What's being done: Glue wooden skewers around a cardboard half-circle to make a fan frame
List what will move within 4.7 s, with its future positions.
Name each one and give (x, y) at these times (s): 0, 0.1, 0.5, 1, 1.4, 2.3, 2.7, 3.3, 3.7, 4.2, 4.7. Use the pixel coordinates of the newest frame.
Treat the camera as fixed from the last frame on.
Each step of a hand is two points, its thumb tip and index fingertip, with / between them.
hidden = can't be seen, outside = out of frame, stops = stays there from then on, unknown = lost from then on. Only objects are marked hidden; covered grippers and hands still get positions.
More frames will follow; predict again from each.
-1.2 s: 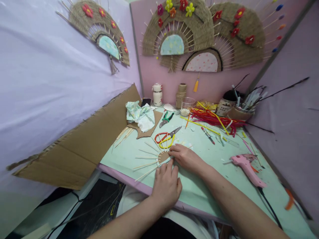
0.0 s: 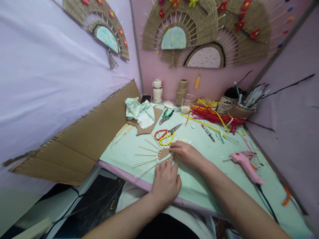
left hand: (176, 174)/(177, 165) (176, 174)/(176, 165) (176, 174)/(177, 164) (176, 174)/(177, 164) (176, 174)/(177, 164) (175, 174)/(177, 164) (176, 174)/(177, 164) (176, 174)/(177, 164) (175, 174)/(177, 164) (174, 174)/(178, 167) (173, 161)/(176, 156)
right hand: (176, 151)/(169, 154) (175, 150)/(169, 153) (174, 150)/(169, 153) (174, 150)/(169, 153) (173, 150)/(168, 153) (173, 150)/(169, 153) (173, 151)/(169, 153) (174, 150)/(169, 152) (179, 143)/(172, 144) (197, 128)/(196, 133) (230, 139)/(228, 137)

